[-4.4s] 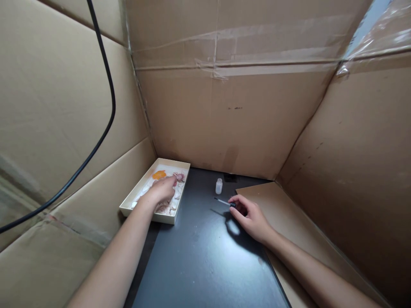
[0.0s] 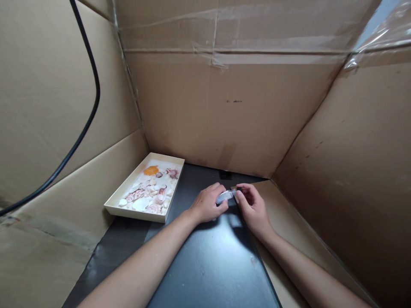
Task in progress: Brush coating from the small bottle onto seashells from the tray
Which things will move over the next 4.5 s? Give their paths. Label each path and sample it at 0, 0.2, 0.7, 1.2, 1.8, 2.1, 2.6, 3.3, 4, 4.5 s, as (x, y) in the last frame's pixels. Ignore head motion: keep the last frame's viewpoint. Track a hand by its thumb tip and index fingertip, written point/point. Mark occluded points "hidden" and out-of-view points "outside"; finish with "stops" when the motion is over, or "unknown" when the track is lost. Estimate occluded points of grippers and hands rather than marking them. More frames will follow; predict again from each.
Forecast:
small translucent bottle: (224, 197) (225, 196) (225, 197) (225, 197) (225, 197) (225, 198) (226, 197) (222, 190) (212, 182) (211, 180)
left hand: (225, 201)/(226, 199) (225, 201)/(226, 199) (225, 201)/(225, 200) (225, 201)/(226, 200) (225, 202)/(226, 201) (226, 203)/(225, 201) (226, 203)/(226, 200) (223, 196)/(221, 193) (211, 188)/(208, 186) (208, 193)/(209, 187)
right hand: (238, 192)/(237, 188) (240, 193)/(237, 188) (241, 192)/(239, 192) (241, 191)/(236, 188) (240, 191)/(236, 189) (240, 188)/(235, 191) (242, 189)/(237, 191) (250, 184)/(246, 185) (245, 186)/(242, 187) (244, 186)/(241, 187)

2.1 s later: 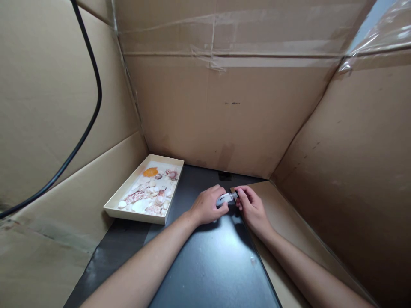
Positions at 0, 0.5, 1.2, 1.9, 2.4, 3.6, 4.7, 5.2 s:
small translucent bottle: (225, 198) (225, 198) (221, 191) (211, 183) stops
black cap with applicator brush: (235, 196) (237, 194) (241, 188) (240, 189) (239, 190) (228, 197) (226, 202) (226, 201)
small round cream seashell: hidden hidden hidden hidden (207, 191) (217, 197) stops
left hand: (225, 203)/(224, 202) (226, 204)/(225, 201) (223, 196)/(221, 193) (211, 189)/(208, 187) (208, 194)/(208, 188) (219, 203)/(220, 198) stops
right hand: (239, 189)/(234, 191) (242, 190)/(236, 191) (249, 185)/(245, 185) (244, 187)/(241, 187) (243, 187)/(240, 188) (232, 196)/(230, 196) (228, 201)/(227, 201) (228, 200)/(228, 199)

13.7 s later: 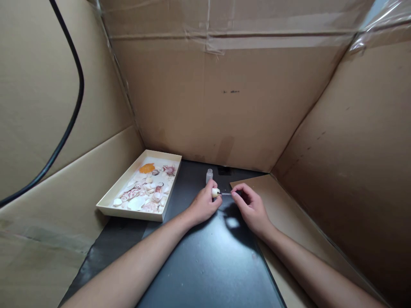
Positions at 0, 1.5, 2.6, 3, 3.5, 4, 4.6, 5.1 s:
left hand: (220, 197)/(217, 192) (211, 185)/(212, 193) (216, 193)/(214, 194) (218, 192)/(216, 194) (215, 191)/(214, 191) (213, 190)/(212, 190) (213, 188)/(211, 188) (213, 186)/(211, 186)

